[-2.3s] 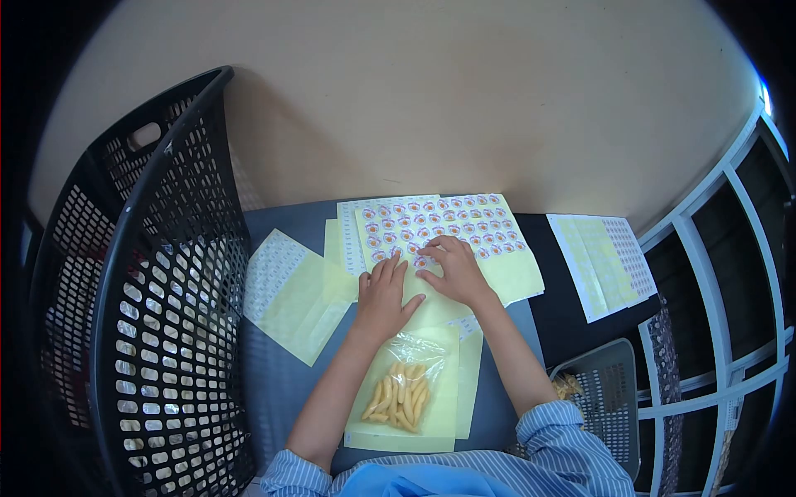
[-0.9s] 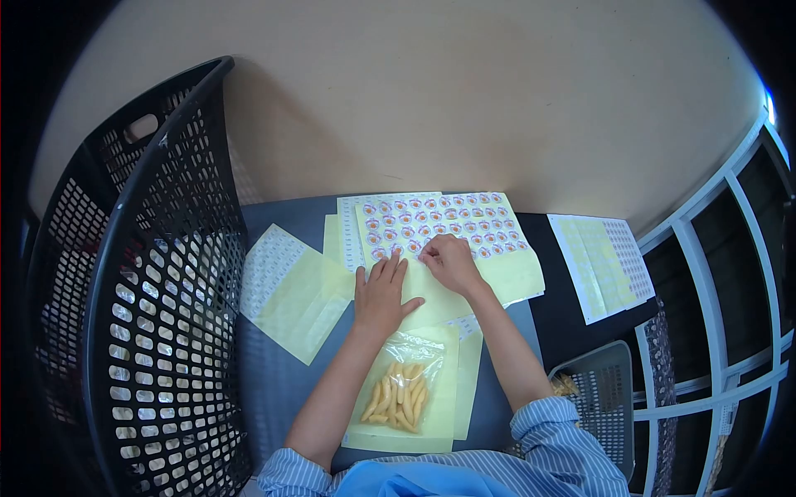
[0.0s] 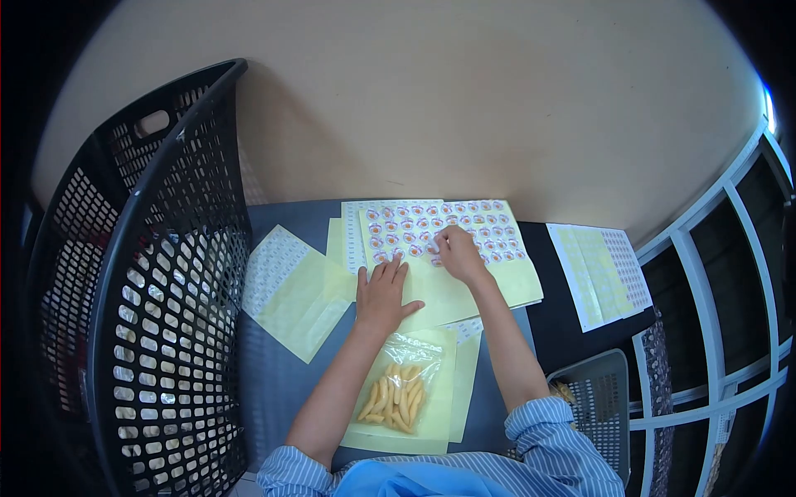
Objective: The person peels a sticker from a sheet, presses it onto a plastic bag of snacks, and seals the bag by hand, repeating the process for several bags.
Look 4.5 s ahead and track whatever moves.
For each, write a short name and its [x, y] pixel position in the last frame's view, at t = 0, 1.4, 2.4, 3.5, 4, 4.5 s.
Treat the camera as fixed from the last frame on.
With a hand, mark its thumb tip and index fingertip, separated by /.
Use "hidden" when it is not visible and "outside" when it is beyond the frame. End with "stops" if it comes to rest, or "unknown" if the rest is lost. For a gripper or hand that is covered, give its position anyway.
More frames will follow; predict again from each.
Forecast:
clear bag of yellow snacks: [397, 388] [378, 315] [389, 322] [399, 338] [389, 335] [316, 312]
round pink logo sticker: [437, 240] [410, 346] [408, 344] [405, 357] [396, 346] [314, 315]
left hand: [419, 305]/[403, 264] [398, 352]/[369, 317] [404, 364]/[377, 327] [407, 365]/[391, 329] [387, 349]/[379, 324] [304, 319]/[311, 298]
right hand: [437, 237]/[438, 241] [411, 356]/[419, 357] [406, 358]/[410, 357] [406, 348]/[428, 305] [400, 356]/[419, 303] [469, 306]/[484, 280]

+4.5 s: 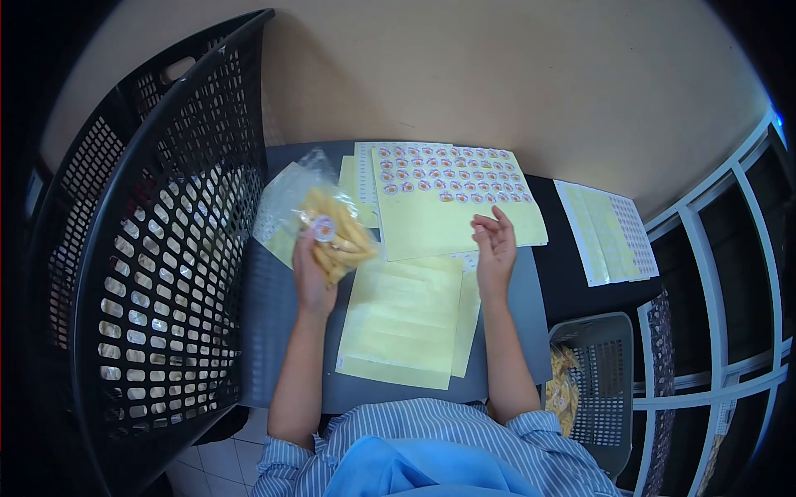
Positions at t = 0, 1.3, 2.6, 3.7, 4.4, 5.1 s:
clear bag of yellow snacks: [326, 224] [331, 263] stops
round pink logo sticker: [323, 229] [335, 261] stops
empty yellow backing sheet: [400, 323] [597, 288] [497, 318] [467, 335] [474, 337] [474, 337]
sheet of small white labels: [468, 261] [468, 261] [459, 265] [463, 240] [470, 263] [459, 274]
left hand: [313, 230]/[322, 215] [327, 256]/[287, 223] [431, 292]/[434, 275] [441, 224]/[440, 218] [434, 262]/[433, 256] [426, 317]/[431, 295]
right hand: [474, 228]/[490, 204] [613, 334]/[623, 334] [490, 388]/[509, 347] [385, 404]/[404, 342] [410, 370]/[417, 347] [412, 364]/[416, 354]

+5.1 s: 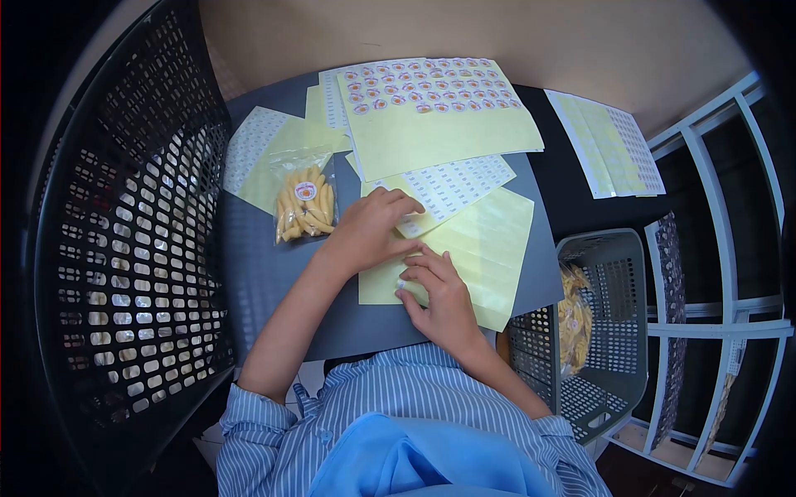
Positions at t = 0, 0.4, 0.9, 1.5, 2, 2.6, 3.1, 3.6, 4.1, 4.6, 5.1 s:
clear bag of yellow snacks: [303, 196] [303, 196] [303, 196] [303, 196] [303, 196] [303, 196] [303, 196] [304, 197] [381, 220] [403, 215] [470, 238]
small white label: [400, 286] [400, 286] hidden hidden hidden [401, 291] [401, 302] [416, 272] [354, 199] [376, 199] [457, 222]
left hand: [414, 237]/[416, 212] [413, 248]/[414, 211] [410, 248]/[412, 214] [409, 248]/[412, 212] [411, 249]/[412, 213] [411, 250]/[412, 212] [412, 251]/[414, 216] [301, 200]/[268, 185] [396, 255]/[358, 193] [420, 262]/[370, 192] [466, 224]/[464, 223]
right hand: [405, 292]/[407, 281] [407, 287]/[406, 277] [404, 293]/[404, 286] [405, 288]/[405, 279] [406, 288]/[404, 282] [405, 290]/[408, 284] [408, 300]/[412, 298] [419, 273]/[423, 274] [368, 201]/[367, 202] [388, 198]/[391, 197] [472, 217]/[511, 187]

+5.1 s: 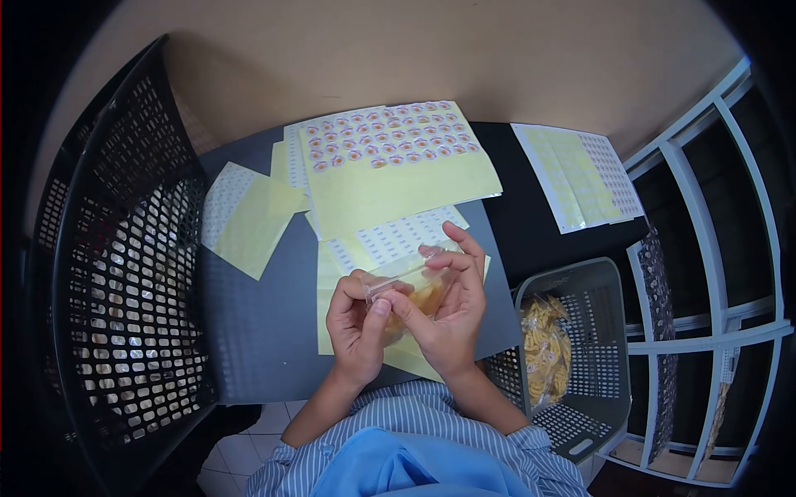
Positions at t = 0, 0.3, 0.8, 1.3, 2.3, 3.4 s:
clear bag of yellow snacks: [410, 298] [449, 307] [564, 336] [552, 347] stops
round pink logo sticker: hidden [464, 336] [571, 340] hidden hidden hidden
small white label: [372, 302] [423, 299] hidden hidden hidden hidden
empty yellow backing sheet: [413, 354] [413, 354] [413, 354] [504, 331] [617, 304] [618, 278]
empty yellow backing sheet: [327, 292] [327, 292] [327, 292] [457, 292] [621, 299] [628, 269]
left hand: [382, 302]/[380, 301] [433, 294]/[428, 301] [403, 343]/[365, 305] [465, 373]/[439, 333] [587, 291]/[588, 251] [585, 222]/[587, 211]
right hand: [389, 295]/[426, 263] [463, 300]/[510, 251] [590, 327]/[604, 324] [515, 339]/[511, 326] [592, 336]/[597, 324] [607, 317]/[610, 313]

